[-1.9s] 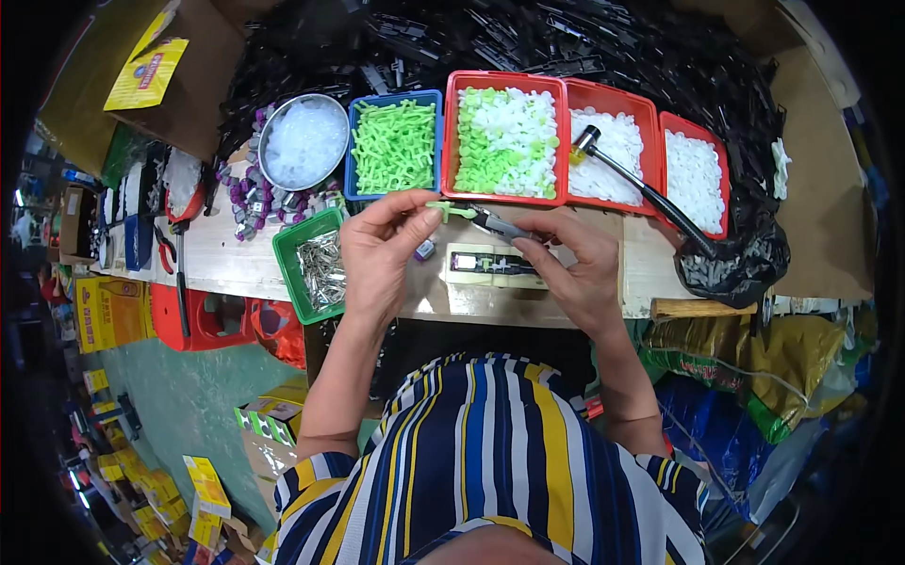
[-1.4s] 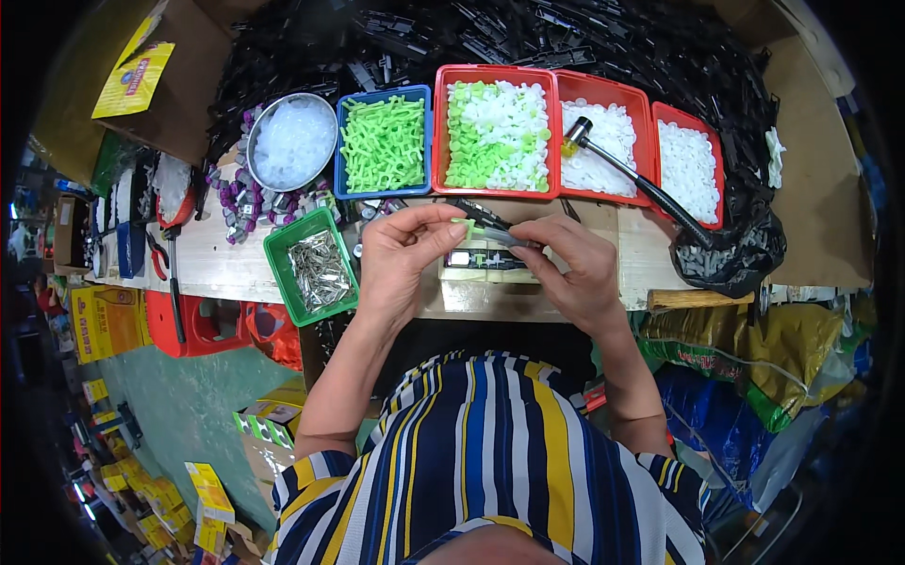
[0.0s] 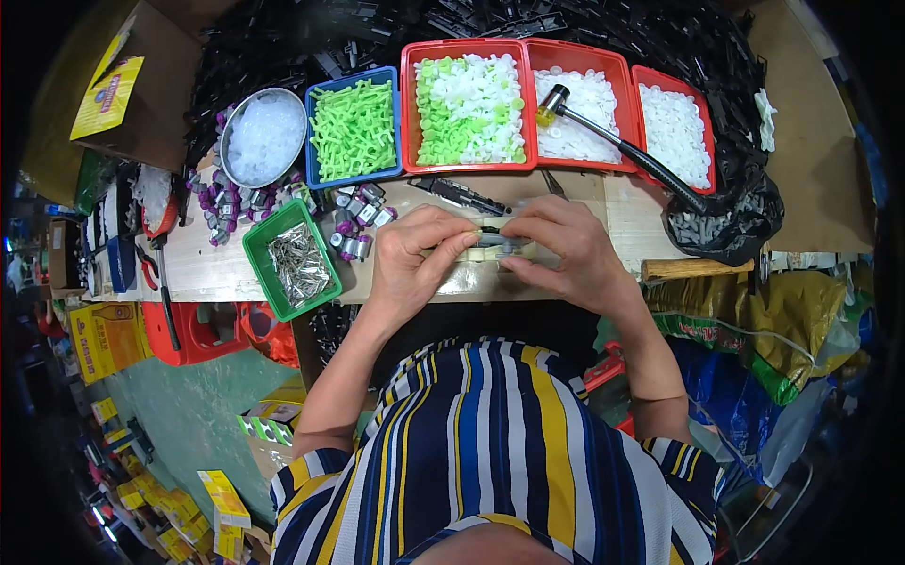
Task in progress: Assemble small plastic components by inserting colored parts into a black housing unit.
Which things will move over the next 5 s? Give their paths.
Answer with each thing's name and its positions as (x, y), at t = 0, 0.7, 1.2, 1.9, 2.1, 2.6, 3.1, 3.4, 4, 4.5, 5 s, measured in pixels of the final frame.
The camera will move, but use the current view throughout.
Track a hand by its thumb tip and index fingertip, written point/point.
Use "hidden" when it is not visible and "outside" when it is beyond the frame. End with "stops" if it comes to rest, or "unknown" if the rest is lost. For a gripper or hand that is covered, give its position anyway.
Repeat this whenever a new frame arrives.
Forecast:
black housing cover: hidden hidden hidden hidden hidden hidden hidden hidden hidden (461, 147) (475, 234)
left hand: (472, 238)/(471, 229) (461, 249)/(460, 223) (472, 252)/(473, 224) (476, 254)/(480, 224) (478, 253)/(482, 224) (478, 254)/(482, 230) (480, 250)/(485, 227) (474, 257)/(476, 227) (470, 245)/(471, 216) (452, 173)/(466, 147) (431, 227)/(434, 204)
right hand: (511, 265)/(513, 234) (541, 255)/(538, 228) (534, 254)/(531, 230) (532, 256)/(530, 225) (528, 255)/(525, 226) (534, 243)/(527, 229) (530, 248)/(525, 229) (582, 168)/(580, 146) (565, 12)/(569, 8) (478, 247)/(467, 225) (515, 252)/(507, 218)

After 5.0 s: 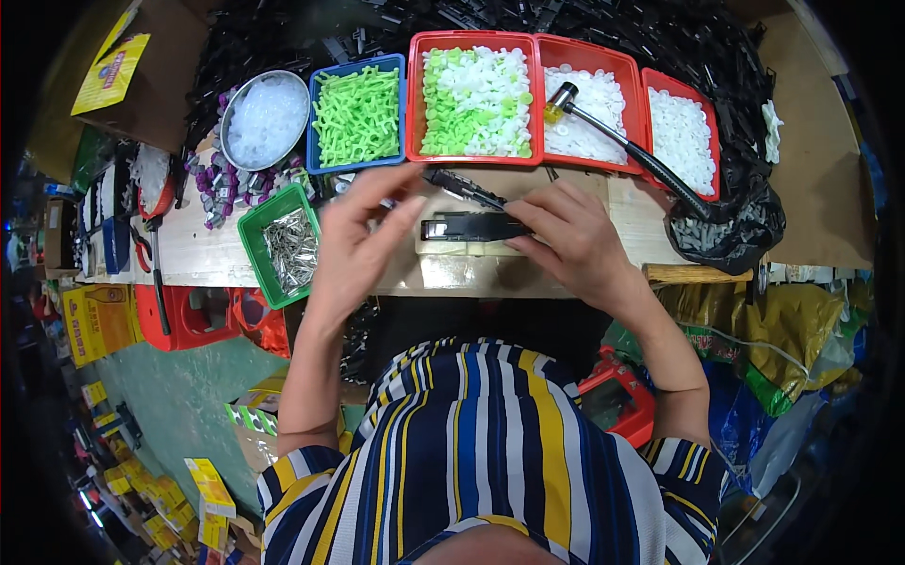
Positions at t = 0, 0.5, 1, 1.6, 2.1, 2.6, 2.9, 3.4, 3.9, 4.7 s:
yellow-faced mallet with black handle: (626, 145) (626, 145) (626, 145) (626, 145) (626, 145) (626, 145) (628, 146) (630, 146) (602, 233) (571, 266)
left hand: (432, 218)/(436, 195) (387, 227)/(380, 200) (479, 261)/(479, 236) (477, 254)/(479, 233) (473, 252)/(473, 231) (470, 252)/(474, 232) (469, 250)/(476, 231) (479, 256)/(476, 232) stops
right hand: (516, 249)/(510, 213) (501, 250)/(496, 218) (506, 246)/(502, 214) (514, 246)/(517, 213) (499, 245)/(501, 221) (500, 247)/(499, 225) (502, 246)/(501, 225) (636, 151)/(641, 133) (610, 246)/(617, 239) (574, 280)/(589, 270)

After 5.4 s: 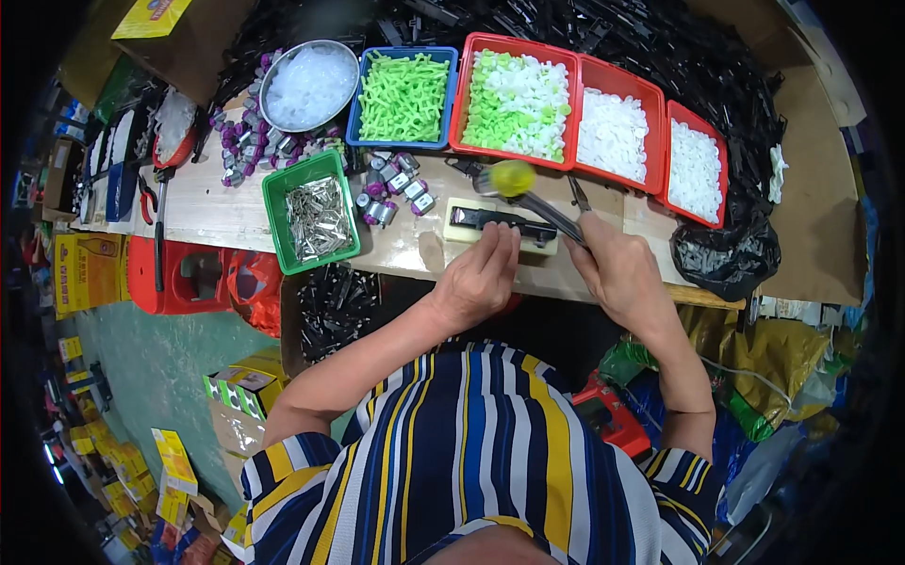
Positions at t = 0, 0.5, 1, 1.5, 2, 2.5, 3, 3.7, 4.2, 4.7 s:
yellow-faced mallet with black handle: (577, 234) (577, 259) (638, 263) (595, 276) (650, 170) (648, 179) stops
yellow-handled pliers: (581, 199) (581, 199) (581, 199) (581, 199) (581, 199) (588, 220) (601, 240) (582, 265) (574, 259) (563, 294)
black housing half with gears: hidden hidden hidden hidden hidden (497, 203) (510, 229) (524, 257) (514, 251) (510, 284)
black housing cover: (502, 223) (499, 224) (503, 226) (506, 226) (517, 229) (497, 197) (510, 226) (523, 254) (513, 248) (509, 281)
left hand: (504, 257)/(514, 232) (478, 257)/(485, 234) (492, 256)/(499, 232) (498, 254)/(507, 232) (512, 240)/(515, 216) (493, 176)/(505, 162) (529, 231)/(535, 202) (544, 274)/(543, 241) (540, 262)/(533, 237) (527, 299)/(529, 297)
right hand: (566, 250)/(582, 239) (578, 267)/(593, 261) (616, 279)/(627, 282) (605, 285)/(615, 282) (645, 176)/(658, 173) (582, 259)/(595, 246) (603, 273)/(600, 253) (600, 282)/(593, 267) (590, 287)/(588, 268) (581, 304)/(583, 298)

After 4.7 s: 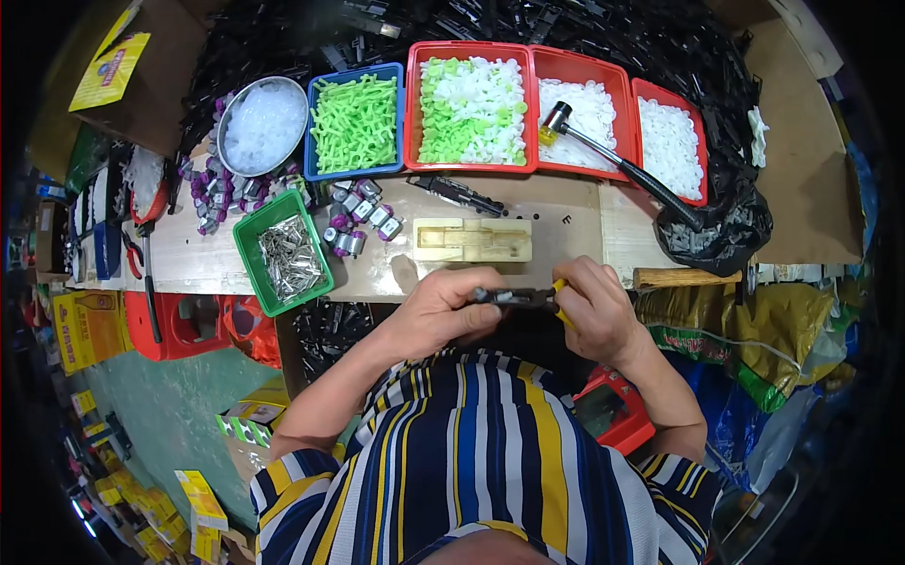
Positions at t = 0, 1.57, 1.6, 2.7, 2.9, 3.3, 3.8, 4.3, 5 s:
yellow-handled pliers: (542, 298) (553, 214) stops
black housing half: hidden (351, 2) (348, 2) (467, 236) (466, 235) (466, 237) hidden hidden (463, 239)
left hand: (500, 313)/(506, 307) (354, 12)/outside (356, 12)/outside (452, 269)/(451, 242) (452, 272)/(449, 243) (453, 275)/(452, 245) (429, 296)/(429, 278) (406, 276)/(397, 257) (436, 266)/(434, 236)
right hand: (563, 304)/(564, 299) (575, 256)/(582, 223) (575, 253)/(582, 220) (504, 255)/(488, 239) (504, 258)/(488, 238) (500, 256)/(486, 234) (393, 235)/(388, 225) (397, 224)/(396, 216) (451, 261)/(444, 240)

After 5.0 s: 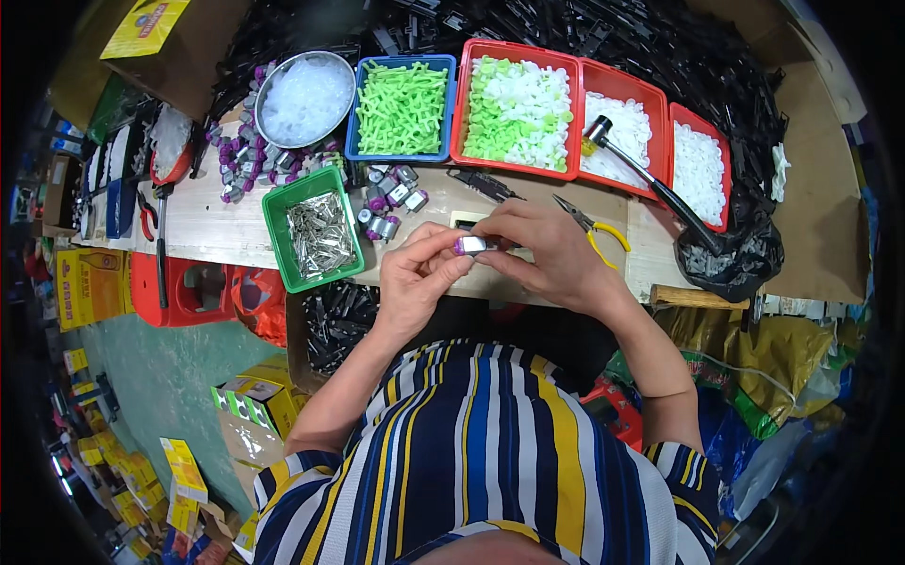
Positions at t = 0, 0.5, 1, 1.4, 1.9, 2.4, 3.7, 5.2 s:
small green gear: hidden hidden hidden hidden hidden (503, 173) (468, 223) (471, 242)
left hand: (469, 260)/(471, 231) (460, 266)/(455, 243) (472, 268)/(472, 237) (470, 269)/(470, 233) (333, 239)/(328, 228) (317, 228)/(314, 219) (459, 261)/(461, 247) (464, 264)/(468, 252)
right hand: (486, 258)/(482, 235) (483, 243)/(483, 223) (486, 246)/(485, 230) (496, 138)/(493, 130) (508, 134)/(511, 131) (501, 186)/(493, 171) (477, 226)/(475, 221) (480, 239)/(479, 235)

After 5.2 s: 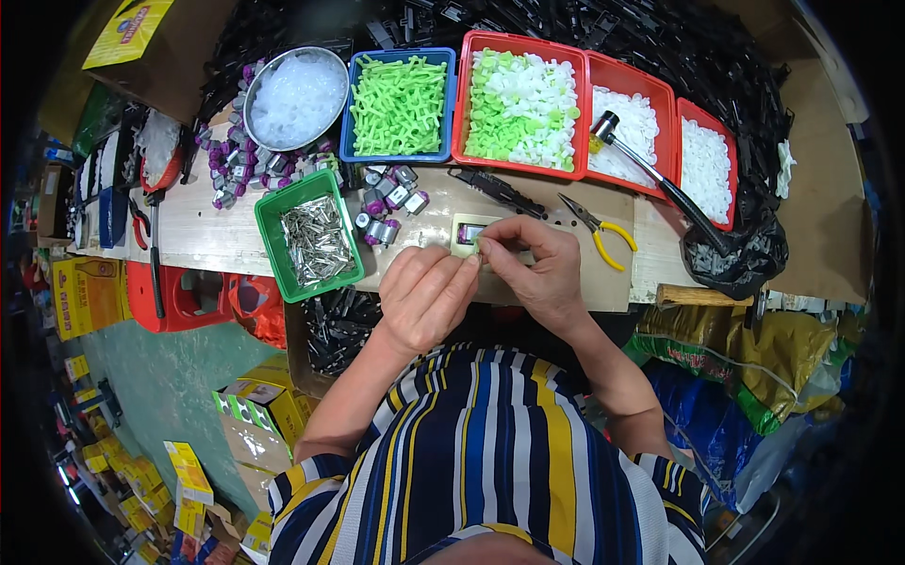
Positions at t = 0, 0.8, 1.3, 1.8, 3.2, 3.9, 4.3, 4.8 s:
small green gear: (477, 249) (493, 268) (498, 242) stops
left hand: (468, 268)/(473, 257) (492, 286)/(489, 257) (481, 275)/(478, 240) (489, 276)/(495, 249) (496, 268)/(502, 245) (342, 232)/(336, 222) (329, 238)/(325, 231) (319, 235)/(311, 234)
right hand: (484, 242)/(483, 237) (500, 269)/(502, 262) (507, 248)/(511, 236) (508, 239)/(509, 226) (560, 195)/(562, 188) (639, 134)/(640, 126) (655, 134)/(654, 124) (569, 172)/(564, 163)

